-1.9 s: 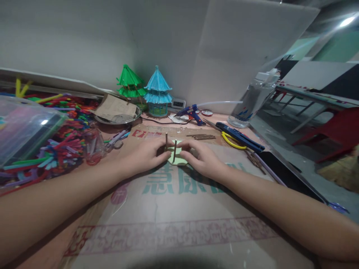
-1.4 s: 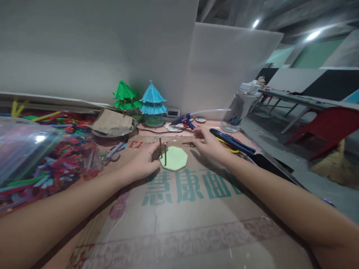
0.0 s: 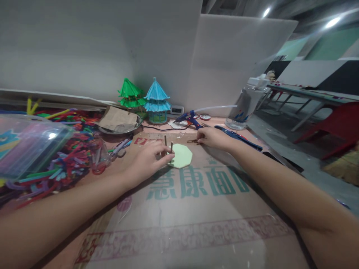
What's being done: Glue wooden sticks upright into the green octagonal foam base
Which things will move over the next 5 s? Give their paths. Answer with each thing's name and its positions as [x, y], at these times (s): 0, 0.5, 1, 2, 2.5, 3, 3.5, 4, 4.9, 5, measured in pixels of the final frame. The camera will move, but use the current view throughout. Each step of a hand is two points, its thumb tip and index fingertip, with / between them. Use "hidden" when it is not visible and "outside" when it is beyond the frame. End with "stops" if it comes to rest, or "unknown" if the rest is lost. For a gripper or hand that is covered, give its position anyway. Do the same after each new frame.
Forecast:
brown wooden stick: [193, 141] [193, 140] [189, 166] [189, 159] [172, 175] [175, 166] [173, 164] [179, 169] [175, 164] [176, 164]
left hand: [173, 154]/[169, 157] [177, 166]/[176, 171] [182, 178]/[180, 190] [177, 169]/[189, 166] [182, 172]/[187, 177] [184, 167]/[185, 175] [184, 164]/[182, 169] [178, 148]/[175, 171] [174, 148]/[175, 168] [174, 148]/[175, 168]
right hand: [199, 141]/[198, 140] [195, 138]/[192, 141] [185, 173]/[183, 179] [192, 156]/[195, 156] [175, 179]/[182, 179] [173, 186]/[181, 184] [170, 184]/[176, 182] [175, 160]/[175, 181] [176, 156]/[177, 177] [175, 159]/[178, 176]

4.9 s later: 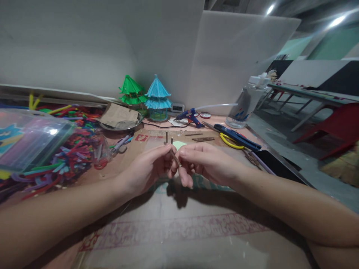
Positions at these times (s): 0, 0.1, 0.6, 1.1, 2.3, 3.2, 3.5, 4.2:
brown wooden stick: [176, 159] [176, 159] [175, 166] [187, 156] [184, 160] [188, 163] [182, 153] [178, 149]
blue hot glue gun: [188, 115] [188, 115] [188, 115] [188, 115] [188, 115] [188, 114] [209, 94] [211, 116]
left hand: [175, 144]/[176, 163] [175, 144]/[176, 163] [177, 146]/[175, 161] [185, 158]/[180, 170] [183, 170]/[183, 175] [184, 168]/[183, 177] [180, 159]/[182, 167] [177, 154]/[180, 160]
right hand: [177, 151]/[178, 171] [176, 153]/[178, 171] [175, 170]/[165, 163] [181, 149]/[176, 157] [198, 118]/[201, 123] [186, 122]/[186, 121] [200, 107]/[196, 104] [211, 128]/[207, 135]

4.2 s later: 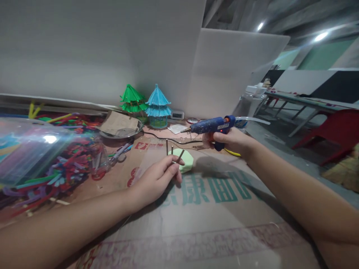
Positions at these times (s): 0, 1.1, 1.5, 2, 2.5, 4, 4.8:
brown wooden stick: [179, 158] [176, 156] [176, 156] [177, 156] [176, 157] [181, 165] [181, 165]
blue hot glue gun: [212, 126] [213, 134] [212, 135] hidden hidden [189, 121] [189, 122]
left hand: [179, 164]/[181, 170] [176, 161]/[180, 164] [176, 161]/[180, 165] [176, 161]/[180, 165] [176, 162]/[180, 166] [182, 168]/[185, 173] [182, 172]/[186, 158]
right hand: [212, 137]/[209, 143] [209, 145]/[213, 146] [209, 146]/[211, 145] unknown

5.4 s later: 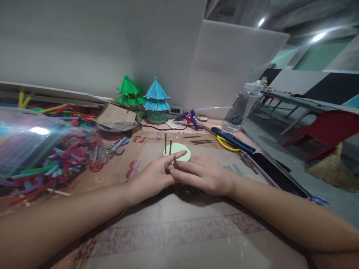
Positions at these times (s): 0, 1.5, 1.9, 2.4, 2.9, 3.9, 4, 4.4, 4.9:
green octagonal foam base: [177, 152] [176, 156] [177, 159] stops
brown wooden stick: [175, 163] [185, 151] [184, 156] stops
left hand: [185, 178]/[186, 153] [175, 164]/[175, 147] [176, 167]/[177, 150] stops
right hand: [183, 176]/[173, 170] [182, 155]/[183, 156] [181, 159]/[184, 161] [181, 160]/[184, 163] [181, 161]/[184, 164] [180, 161]/[185, 163] [180, 162]/[185, 163] [180, 162]/[186, 164] [185, 158]/[182, 140]

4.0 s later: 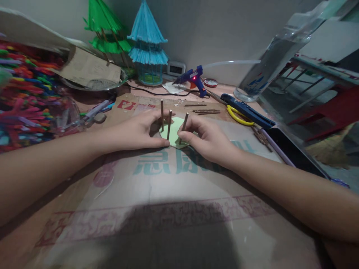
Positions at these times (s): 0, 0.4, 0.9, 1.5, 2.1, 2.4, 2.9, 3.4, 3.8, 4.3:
right hand: [179, 134]/[185, 136] [179, 134]/[186, 137] [185, 128]/[183, 101] [192, 127]/[186, 106] [189, 113]/[185, 106] [191, 114]/[186, 107] [188, 115]/[183, 108] [195, 110]/[187, 109] [181, 129]/[180, 128] [178, 133]/[179, 133]

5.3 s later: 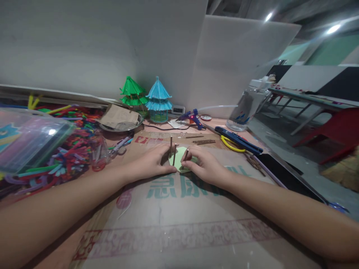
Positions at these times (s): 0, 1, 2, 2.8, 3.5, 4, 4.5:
right hand: [183, 162]/[186, 165] [188, 162]/[181, 148] [189, 149]/[185, 141] [188, 152]/[184, 144] [188, 152]/[183, 144] [189, 160]/[178, 147] [184, 161]/[178, 153]

